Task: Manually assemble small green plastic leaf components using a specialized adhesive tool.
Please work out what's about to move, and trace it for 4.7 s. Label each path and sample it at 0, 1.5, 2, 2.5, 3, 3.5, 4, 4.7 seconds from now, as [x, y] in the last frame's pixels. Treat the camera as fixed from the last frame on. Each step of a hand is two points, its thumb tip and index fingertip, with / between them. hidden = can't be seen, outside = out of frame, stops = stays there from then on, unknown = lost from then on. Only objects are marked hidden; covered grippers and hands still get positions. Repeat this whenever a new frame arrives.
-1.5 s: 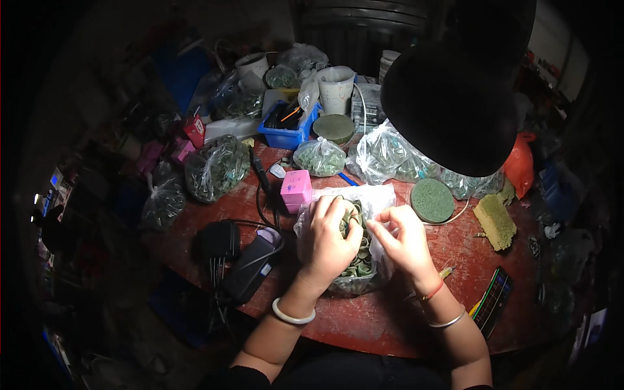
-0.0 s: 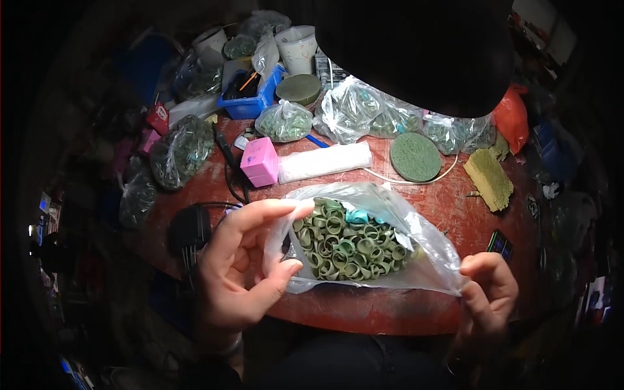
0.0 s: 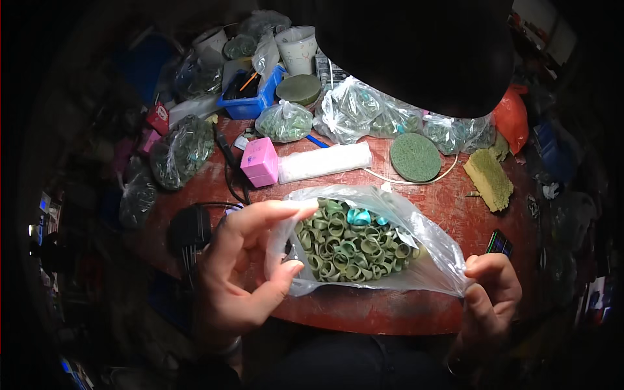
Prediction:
clear bag of green rings: [361, 241] [347, 254] [343, 251] [333, 236] [340, 257] [346, 259] [341, 252] [342, 223]
left hand: [292, 270]/[284, 211] [361, 303]/[371, 314] [349, 294]/[356, 307] [340, 298]/[346, 294] [318, 283]/[308, 288] [329, 297]/[318, 304] [315, 269]/[335, 264] [324, 267]/[318, 254]
right hand: [462, 292]/[465, 268] [381, 310]/[370, 286] [370, 305]/[373, 283] [362, 282]/[347, 253] [380, 258]/[380, 253] [384, 266]/[387, 270] [387, 261]/[384, 263] [326, 271]/[333, 259]

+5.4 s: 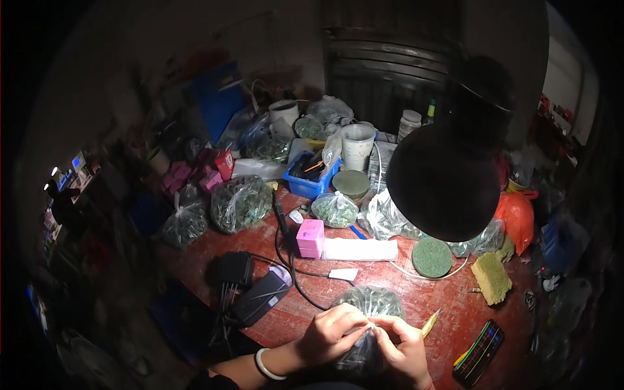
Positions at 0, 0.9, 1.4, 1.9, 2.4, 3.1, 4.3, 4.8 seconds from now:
clear bag of green rings: [369, 317] [350, 314] [364, 183] [350, 178] stops
small knotted bag of green parts: [334, 210] [334, 210] [334, 210] [343, 215] [326, 202] [274, 172] stops
clear plastic bag for green rings: hidden hidden hidden hidden hidden hidden [263, 347] [246, 350]
left hand: [364, 326]/[365, 318] [357, 271]/[354, 263] [365, 164]/[360, 159] [353, 211]/[334, 196] [328, 178]/[320, 184] [264, 157]/[264, 157] [284, 354]/[279, 352] [239, 354]/[238, 355]
right hand: [375, 330]/[372, 318] [425, 348]/[431, 339] [402, 369]/[410, 358] [405, 361]/[412, 351] [402, 357]/[409, 347] [399, 355]/[404, 345] [363, 363]/[357, 354] [366, 357]/[362, 349]

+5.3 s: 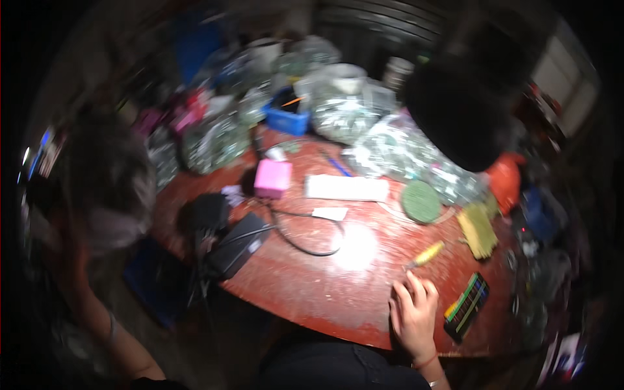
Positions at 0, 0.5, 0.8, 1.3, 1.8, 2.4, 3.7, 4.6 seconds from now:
clear plastic bag for green rings: [102, 185] [418, 290] [410, 280] [403, 271] [381, 279] [387, 292] [398, 289] [373, 248]
heap of green plastic rings: hidden hidden hidden hidden hidden hidden [421, 280] [429, 253]
left hand: [62, 226]/[60, 207] [414, 272]/[421, 263] [407, 279]/[412, 260] [379, 254]/[372, 235] [358, 226]/[367, 212] [331, 243]/[339, 246] [364, 308]/[381, 243] [395, 248]/[391, 203]
right hand: [396, 302]/[400, 287] [457, 285]/[463, 280] [421, 293]/[428, 281] [400, 281]/[411, 274] [400, 283]/[410, 278] [394, 289]/[395, 286] [419, 317]/[437, 276] [341, 299]/[363, 263]

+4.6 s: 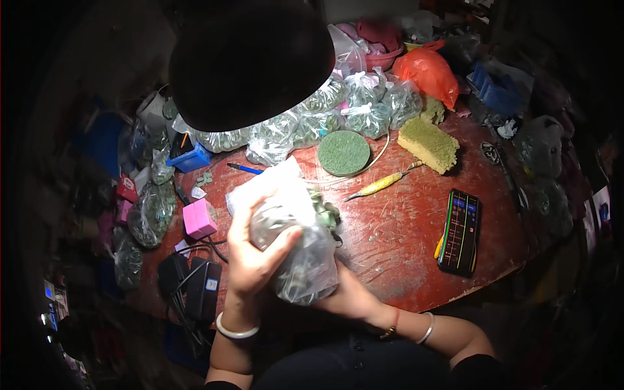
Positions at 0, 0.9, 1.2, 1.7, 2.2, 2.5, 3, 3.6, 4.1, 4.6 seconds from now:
clear plastic bag for green rings: [293, 239] [338, 216] [348, 201] [325, 209] [349, 206] [348, 214] [408, 179] [390, 194] [410, 171] [446, 172]
yellow-handled tool: [380, 183] [391, 183] [393, 184] [455, 209] [408, 268] [419, 268] [491, 224] [463, 191] hidden hidden
white wrapped block: [255, 183] [255, 183] [255, 183] [255, 183] [255, 183] [255, 183] [260, 187] [267, 184] [269, 183] [274, 183]
heap of green plastic rings: [317, 229] [331, 223] stops
left hand: [300, 233]/[273, 189] [301, 233]/[307, 216] [324, 193]/[346, 173] [309, 248]/[282, 213] [370, 264]/[383, 240] [333, 263]/[338, 246] [263, 210]/[253, 186] [256, 200]/[245, 177] [266, 204]/[254, 180] [269, 202]/[257, 183]
right hand: [299, 300]/[308, 250] [401, 186]/[402, 181] [407, 185]/[405, 181] [444, 205]/[449, 200] [373, 262]/[382, 229] [400, 233]/[401, 224] [478, 186]/[474, 181] [444, 164]/[446, 159] [492, 135]/[494, 128] [511, 165]/[512, 146]

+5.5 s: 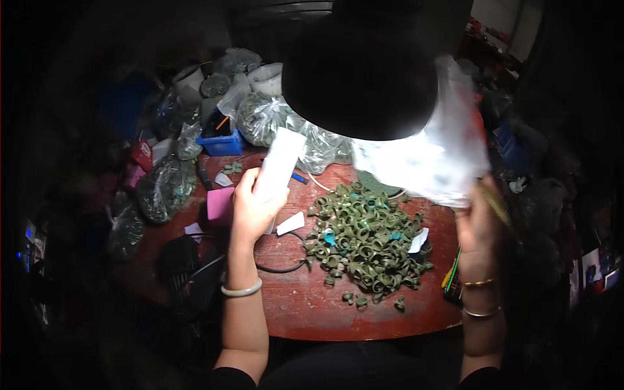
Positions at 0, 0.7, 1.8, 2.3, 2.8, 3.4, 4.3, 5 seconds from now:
clear plastic bag for green rings: [434, 156] [256, 181] stops
yellow-handled tool: [492, 202] [403, 194] [430, 317] [409, 329] [408, 327] [416, 321] [400, 319] [394, 324]
white wrapped block: [278, 168] [274, 187] [264, 206] stops
green plastic ring: hidden hidden [315, 271] [266, 253] [261, 250] stops
green plastic ring: hidden hidden [329, 287] [329, 287] [329, 287] [345, 292] [348, 300] [287, 283]
left hand: [285, 191]/[269, 177] [276, 205]/[259, 184] [317, 281]/[320, 261] [277, 265]/[269, 248] [319, 294]/[321, 263] [336, 307]/[339, 298] [338, 306]/[339, 308] [309, 285]/[308, 272]
right hand: [470, 185]/[471, 172] [373, 183]/[371, 176] [412, 305]/[404, 303] [385, 331]/[389, 323] [385, 327]/[389, 319] [394, 324]/[395, 313] [374, 323]/[378, 310] [371, 326]/[373, 313]

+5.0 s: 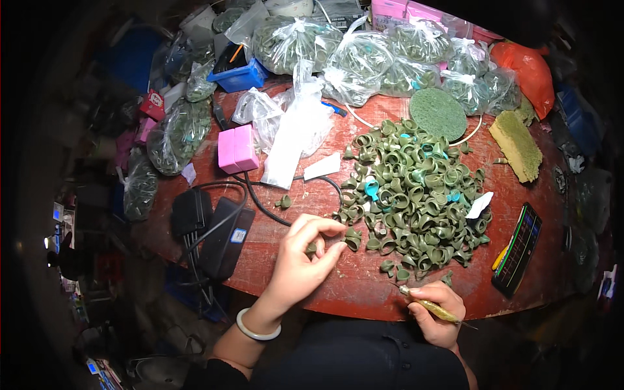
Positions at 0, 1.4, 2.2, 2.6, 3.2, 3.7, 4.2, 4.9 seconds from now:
yellow-handled tool: [434, 308] [432, 305] [427, 304] [423, 303] stops
green plastic ring: [312, 248] [340, 276] [340, 283] hidden hidden hidden hidden hidden
green plastic ring: [352, 239] [360, 267] [359, 275] hidden hidden hidden hidden hidden
green plastic ring: hidden [350, 213] [350, 213] [353, 213] [328, 225] [322, 212] [316, 198] [316, 198]
green plastic ring: hidden hidden hidden hidden hidden [354, 229] [354, 224] [357, 247]
left hand: [341, 246]/[342, 231] [366, 278]/[359, 253] [363, 281]/[364, 257] [354, 226]/[353, 206] [320, 237]/[320, 220] [337, 238]/[340, 217] [348, 238]/[347, 216] [355, 261]/[359, 240]
right hand: [407, 305]/[413, 291] [403, 305]/[406, 287] [398, 298]/[399, 284] stops

